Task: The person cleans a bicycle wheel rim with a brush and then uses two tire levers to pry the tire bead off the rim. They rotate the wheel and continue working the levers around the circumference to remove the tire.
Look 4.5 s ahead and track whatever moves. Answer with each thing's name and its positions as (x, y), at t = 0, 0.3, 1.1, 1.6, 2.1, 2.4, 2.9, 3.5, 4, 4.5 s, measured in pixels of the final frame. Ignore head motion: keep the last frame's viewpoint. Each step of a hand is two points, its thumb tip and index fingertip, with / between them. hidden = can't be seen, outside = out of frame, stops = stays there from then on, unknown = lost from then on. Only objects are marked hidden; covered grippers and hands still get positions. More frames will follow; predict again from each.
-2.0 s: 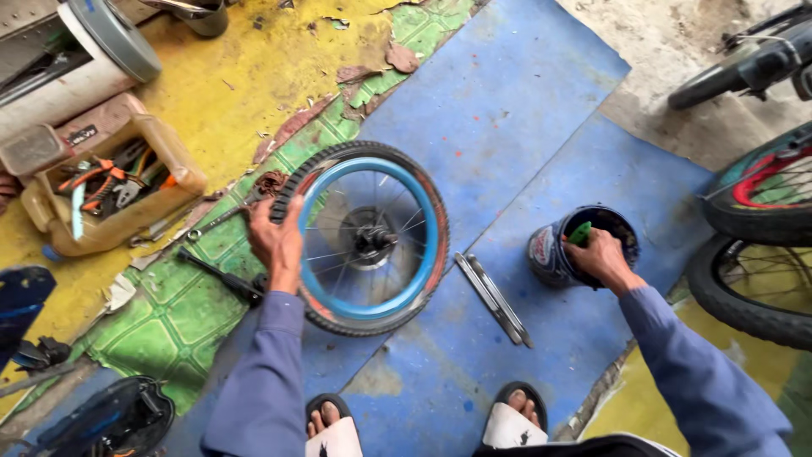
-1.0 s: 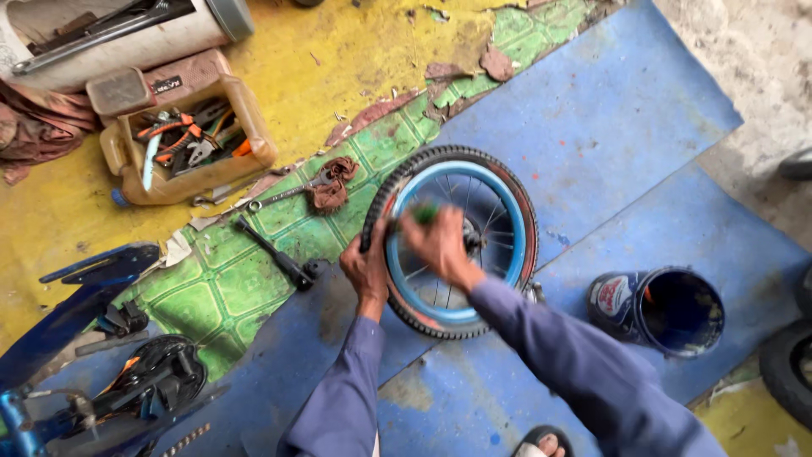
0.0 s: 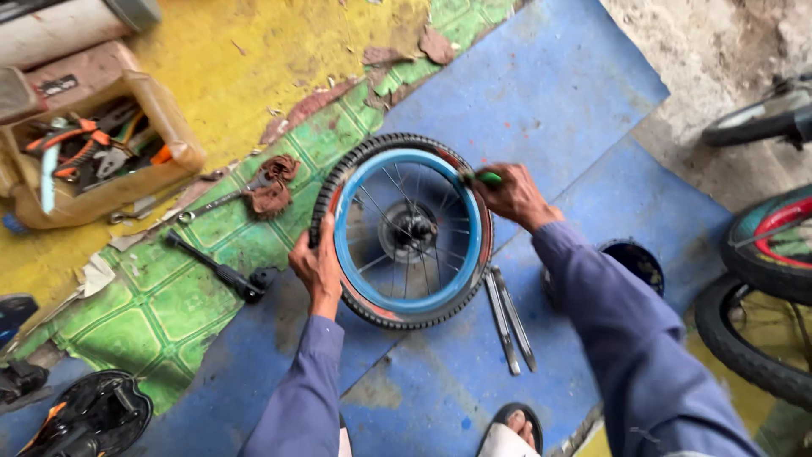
small bicycle wheel with blue rim: (403, 231) (404, 230) (404, 232) (402, 235) (401, 232) (401, 231) (398, 234) (399, 234) (394, 233) (387, 239)
green-handled brush: (485, 179) (480, 281) (479, 279) (465, 293) (483, 264) (408, 303) (433, 314) (637, 273) (595, 274) (595, 274)
metal tire lever: (514, 319) (514, 319) (514, 319) (514, 319) (514, 319) (514, 319) (514, 319) (514, 319) (514, 319) (559, 354)
left hand: (327, 215)/(329, 234) (329, 216)/(330, 231) (321, 237)/(325, 245) (321, 237)/(319, 241) (325, 228)/(322, 240) (326, 230)/(324, 241) (321, 240)/(319, 242) (350, 238)/(308, 229) (447, 308)/(432, 290) (439, 314)/(426, 290)
right hand: (471, 181)/(472, 179) (470, 287)/(472, 287) (471, 288)/(468, 287) (459, 298)/(460, 296) (479, 264)/(482, 273) (397, 315)/(402, 314) (431, 325)/(429, 322) (611, 306)/(621, 305) (505, 335)/(519, 325) (526, 347)/(535, 340)

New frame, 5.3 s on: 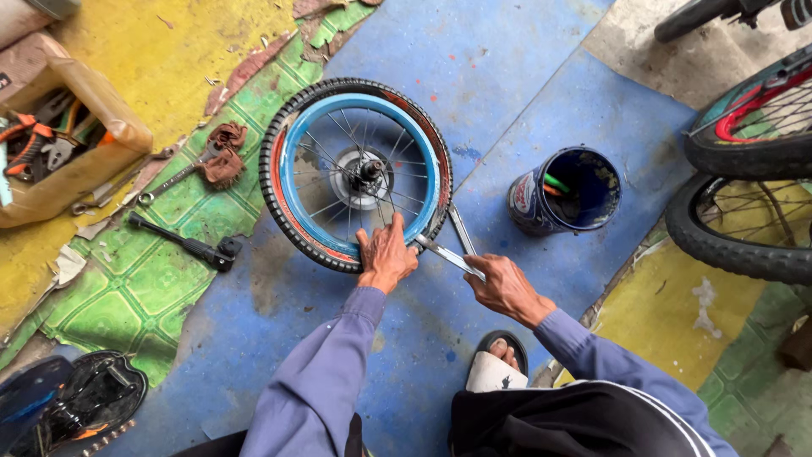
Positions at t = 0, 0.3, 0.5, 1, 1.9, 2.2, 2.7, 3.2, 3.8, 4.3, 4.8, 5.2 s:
metal tire lever: (453, 259) (449, 257) (444, 253) (442, 236) (311, 197) (330, 195) (345, 191) (345, 201) (339, 201) stops
metal tire lever: (462, 232) (462, 232) (462, 232) (462, 232) (462, 232) (462, 232) (465, 240) (475, 246) (459, 215) (455, 212) (449, 218) (448, 216)
left hand: (413, 252)/(399, 226) (413, 251)/(399, 226) (412, 251)/(399, 226) (414, 254)/(400, 229) (404, 251)/(384, 240) (389, 233)/(375, 213) (397, 233)/(402, 207) (424, 226)/(407, 205) (429, 228)/(406, 213) stops
right hand: (468, 278)/(466, 259) (466, 277)/(463, 258) (466, 277)/(462, 256) (471, 250)/(463, 242) (326, 211)/(337, 203) (351, 210)/(357, 207) (483, 255)/(454, 243) (490, 271)/(490, 261) (484, 240)/(479, 224) (487, 237)/(478, 218) (478, 246)/(470, 224) (476, 244)/(467, 221)

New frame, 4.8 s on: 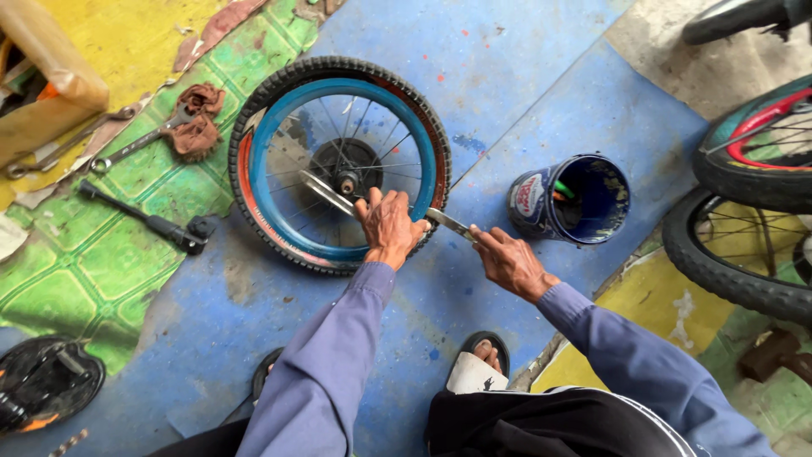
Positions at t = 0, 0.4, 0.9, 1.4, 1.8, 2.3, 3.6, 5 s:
metal tire lever: (457, 227) (454, 224) (441, 214) (429, 213) (420, 229) hidden (402, 199) (433, 245)
left hand: (427, 224)/(407, 210) (426, 224)/(406, 211) (427, 229)/(408, 212) (418, 222)/(413, 209) (419, 224)/(414, 216) (417, 218)/(416, 206) (395, 276)/(380, 248) (393, 282)/(383, 252)
right hand: (477, 249)/(471, 226) (473, 246)/(467, 222) (470, 240)/(458, 223) (466, 227)/(469, 231) (443, 256)/(460, 240) (368, 204)/(408, 199) (407, 126)/(437, 149) (471, 208)/(493, 233)

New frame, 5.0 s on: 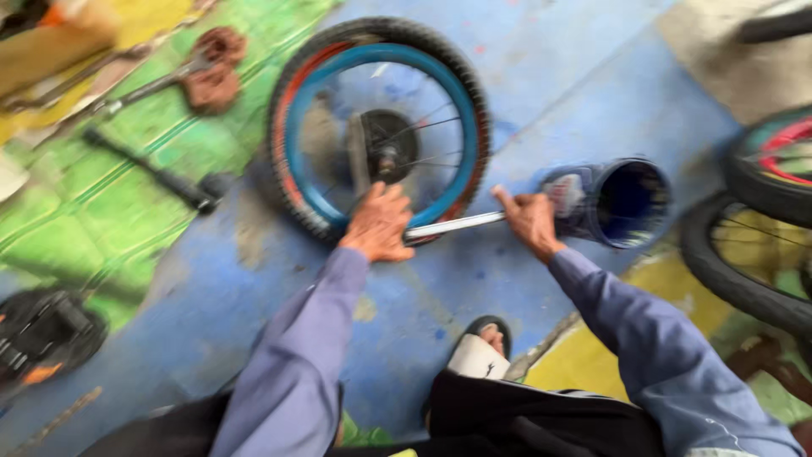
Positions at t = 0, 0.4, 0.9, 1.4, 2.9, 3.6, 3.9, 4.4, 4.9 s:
metal tire lever: (359, 163) (339, 155) (353, 157) (348, 171) stops
metal tire lever: (457, 225) (462, 254) (503, 256) (497, 229) (483, 219) (488, 228) (489, 236) (480, 243) (474, 233)
left hand: (409, 257)/(401, 226) (420, 253)/(412, 206) (426, 226)/(426, 198) (448, 209)/(425, 198) (444, 211)/(428, 206) (430, 216)/(421, 202) (432, 218)/(426, 205) stops
right hand: (495, 189)/(513, 216) (500, 257)/(493, 243) (529, 277)/(525, 268) (522, 258)/(521, 236) (513, 239)/(506, 220) (517, 255)/(511, 233) (521, 267)/(515, 242) (507, 270)/(502, 249) (497, 259)/(493, 238)

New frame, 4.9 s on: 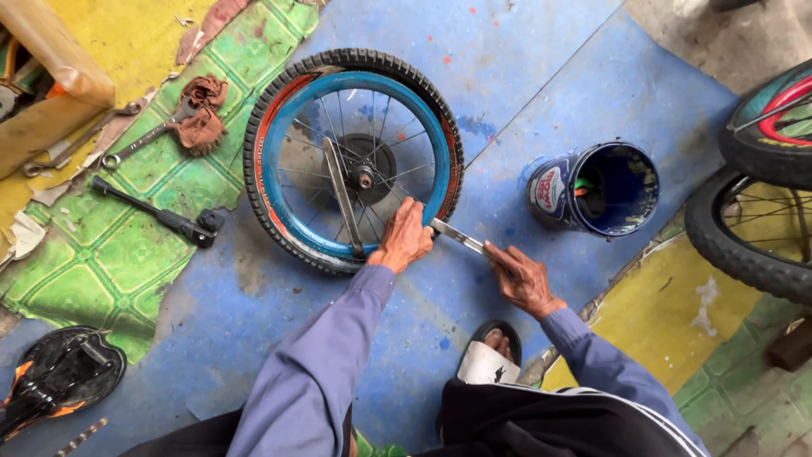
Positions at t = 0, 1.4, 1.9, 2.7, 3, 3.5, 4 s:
metal tire lever: (466, 240) (426, 227) (403, 215) (401, 219) (408, 221) (443, 220) (468, 219)
left hand: (428, 230)/(419, 216) (401, 199)/(413, 165) (399, 211)/(414, 173) (393, 204)/(408, 163) (405, 204)/(414, 168) (406, 199)/(404, 160) (426, 191)/(423, 159)
right hand: (492, 264)/(485, 243) (413, 290)/(446, 294) (348, 273)/(379, 285) (292, 261)/(338, 270) (318, 270)/(355, 279) (325, 233)/(339, 239) (480, 236)/(488, 214)

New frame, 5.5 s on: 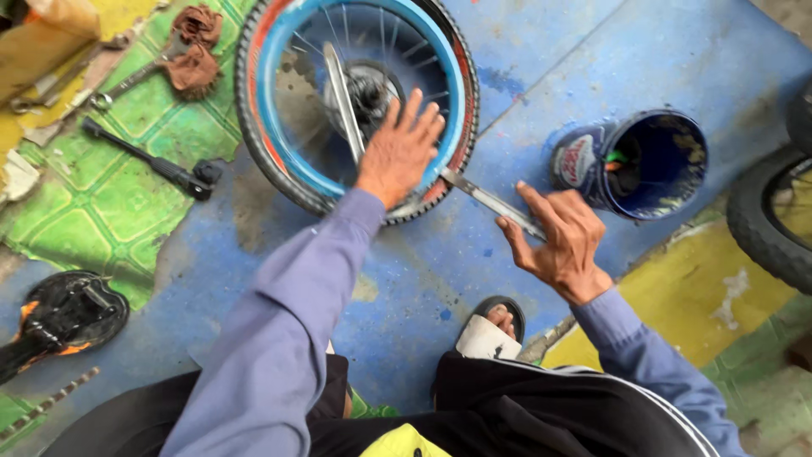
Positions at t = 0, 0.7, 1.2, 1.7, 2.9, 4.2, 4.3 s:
small bicycle wheel with blue rim: (358, 95) (361, 120) (362, 114) (356, 104) (368, 107) (357, 105) (355, 103)
metal tire lever: (495, 204) (453, 142) (428, 105) (439, 138) (481, 219) (455, 223) (453, 221)
left hand: (435, 151)/(437, 116) (433, 186)/(438, 152) (431, 172)/(440, 139) (419, 172)/(431, 143) (387, 192)/(401, 180) (412, 198)/(406, 191) (412, 198)/(405, 192)
right hand: (501, 216)/(516, 188) (363, 103)/(374, 123) (424, 29)/(451, 43) (449, 117)/(446, 86) (503, 245)/(521, 235) (484, 254)/(478, 232) (483, 251)/(477, 229)

